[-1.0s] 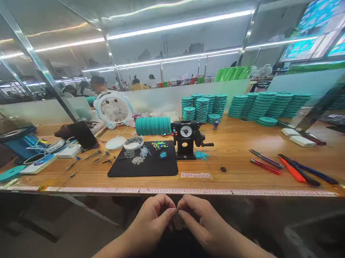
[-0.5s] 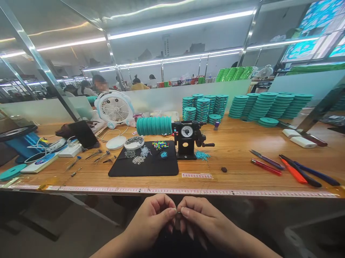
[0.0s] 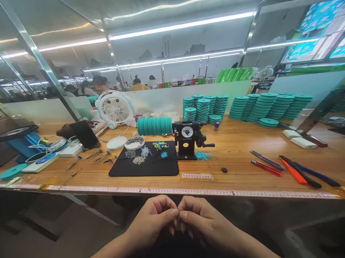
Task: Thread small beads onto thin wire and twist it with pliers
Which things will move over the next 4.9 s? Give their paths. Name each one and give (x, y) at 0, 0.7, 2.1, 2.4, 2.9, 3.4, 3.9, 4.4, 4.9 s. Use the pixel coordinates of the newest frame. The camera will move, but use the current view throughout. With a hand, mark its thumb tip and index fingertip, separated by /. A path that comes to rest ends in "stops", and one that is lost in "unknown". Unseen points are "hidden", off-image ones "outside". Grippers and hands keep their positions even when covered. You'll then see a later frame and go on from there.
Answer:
thin wire with small beads: (178, 213) (177, 205) (177, 204) (178, 204) (175, 207) (178, 206) (180, 205) (178, 200) (179, 201)
left hand: (181, 209)/(175, 215) (175, 202)/(174, 208) (181, 201)/(175, 208) (175, 202)/(174, 210) (166, 203)/(169, 215) (174, 203)/(174, 212) (179, 207)/(171, 217) (175, 202)/(170, 214) (175, 202)/(176, 206)
right hand: (179, 212)/(182, 221) (181, 203)/(181, 215) (178, 203)/(182, 212) (181, 197)/(178, 206) (184, 205)/(179, 203) (180, 201)/(183, 210) (187, 191)/(189, 201) (185, 201)/(183, 193) (184, 189)/(187, 200)

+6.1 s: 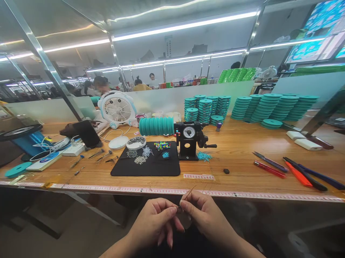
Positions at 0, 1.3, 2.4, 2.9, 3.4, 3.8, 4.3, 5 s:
thin wire with small beads: (180, 206) (178, 206) (176, 207) (177, 209) (177, 213) (177, 214) (179, 213) (176, 205)
left hand: (180, 206)/(179, 216) (178, 205)/(178, 210) (175, 209)/(178, 218) (176, 212)/(179, 215) (174, 214)/(178, 222) (176, 217)/(175, 224) (179, 213)/(175, 217) (174, 205)/(172, 213)
right hand: (181, 200)/(183, 211) (183, 207)/(182, 216) (182, 210)/(178, 216) (181, 210)/(181, 217) (182, 214)/(181, 221) (180, 217)/(180, 225) (181, 208)/(182, 217) (187, 199)/(188, 202)

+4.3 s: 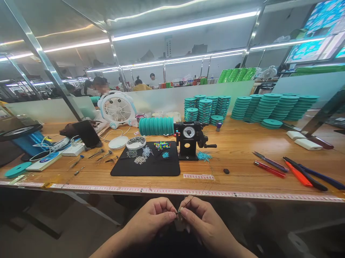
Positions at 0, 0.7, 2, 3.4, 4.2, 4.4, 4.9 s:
thin wire with small beads: (178, 213) (176, 205) (179, 207) (179, 205) (180, 208) (179, 209) (180, 206)
left hand: (179, 213)/(174, 217) (174, 205)/(172, 213) (177, 207)/(174, 214) (179, 206)/(173, 216) (178, 209)/(173, 217) (178, 210)/(173, 219) (179, 206)/(174, 214)
right hand: (181, 208)/(182, 217) (187, 199)/(188, 202) (193, 199)/(192, 207) (192, 196)/(191, 204) (185, 198)/(186, 204) (187, 199)/(189, 208) (191, 200)/(191, 209)

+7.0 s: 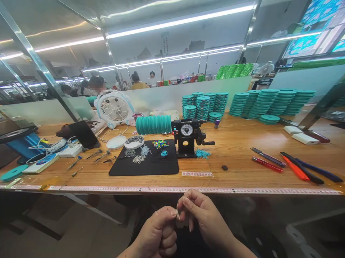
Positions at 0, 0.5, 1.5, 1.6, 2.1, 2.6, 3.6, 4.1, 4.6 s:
thin wire with small beads: (178, 211) (179, 210) (179, 220) (180, 220) (178, 218) (174, 207) (175, 210) (177, 213) (176, 207)
left hand: (177, 210)/(174, 220) (177, 211)/(175, 221) (178, 220)/(176, 232) (179, 221)/(177, 232) (177, 217)/(173, 227) (170, 208)/(169, 220) (173, 207)/(171, 220) (176, 211)/(170, 223) (173, 206)/(174, 215)
right hand: (181, 196)/(179, 207) (183, 194)/(185, 205) (186, 194)/(185, 203) (186, 195)/(185, 201) (190, 200)/(189, 209) (196, 184)/(192, 192) (187, 190)/(189, 200) (188, 195)/(187, 204) (190, 189)/(194, 199)

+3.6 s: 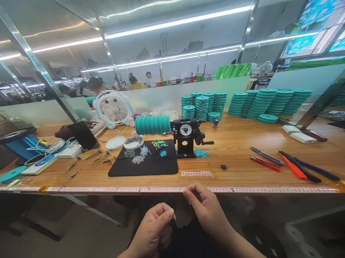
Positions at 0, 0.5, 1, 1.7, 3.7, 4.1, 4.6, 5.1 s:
thin wire with small beads: (175, 210) (176, 213) (176, 207) (175, 207) (180, 176) (172, 194) (172, 197) (169, 200)
dark blue-handled pliers: (305, 166) (305, 166) hidden hidden (223, 167) (188, 204) (184, 204) (183, 204)
left hand: (173, 208)/(171, 220) (175, 211)/(169, 223) (172, 206)/(174, 215) (172, 208)/(172, 215) (176, 182)/(175, 188) (169, 202)/(163, 208) (170, 197)/(168, 205) (165, 199)/(162, 209)
right hand: (186, 190)/(188, 200) (187, 195)/(186, 204) (190, 189)/(193, 199) (190, 190)/(192, 199) (225, 170)/(222, 181) (195, 210)/(184, 219) (187, 210)/(190, 223) (184, 211)/(187, 226)

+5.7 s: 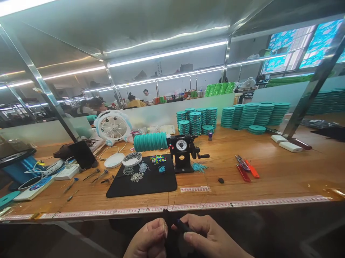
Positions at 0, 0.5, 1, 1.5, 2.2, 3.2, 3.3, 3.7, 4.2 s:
thin wire with small beads: (166, 224) (167, 231) (168, 226) (165, 218) (164, 218) (167, 216) (168, 216) (167, 215) (163, 217)
dark blue-handled pliers: (180, 225) (181, 226) (185, 219) (187, 215) (181, 215) (181, 212) stops
left hand: (164, 225)/(163, 236) (163, 229)/(164, 241) (165, 222)/(162, 234) (163, 219)/(158, 232) (163, 218)/(159, 231) (165, 220)/(161, 233) (166, 218)/(164, 229) (165, 218)/(166, 226) (161, 215)/(165, 223)
right hand: (184, 236)/(180, 245) (186, 236)/(197, 246) (185, 227)/(186, 245) (189, 225)/(188, 240) (182, 221)/(191, 239) (182, 216)/(189, 236) (183, 216)/(193, 235) (182, 216)/(194, 232) (181, 216)/(188, 232)

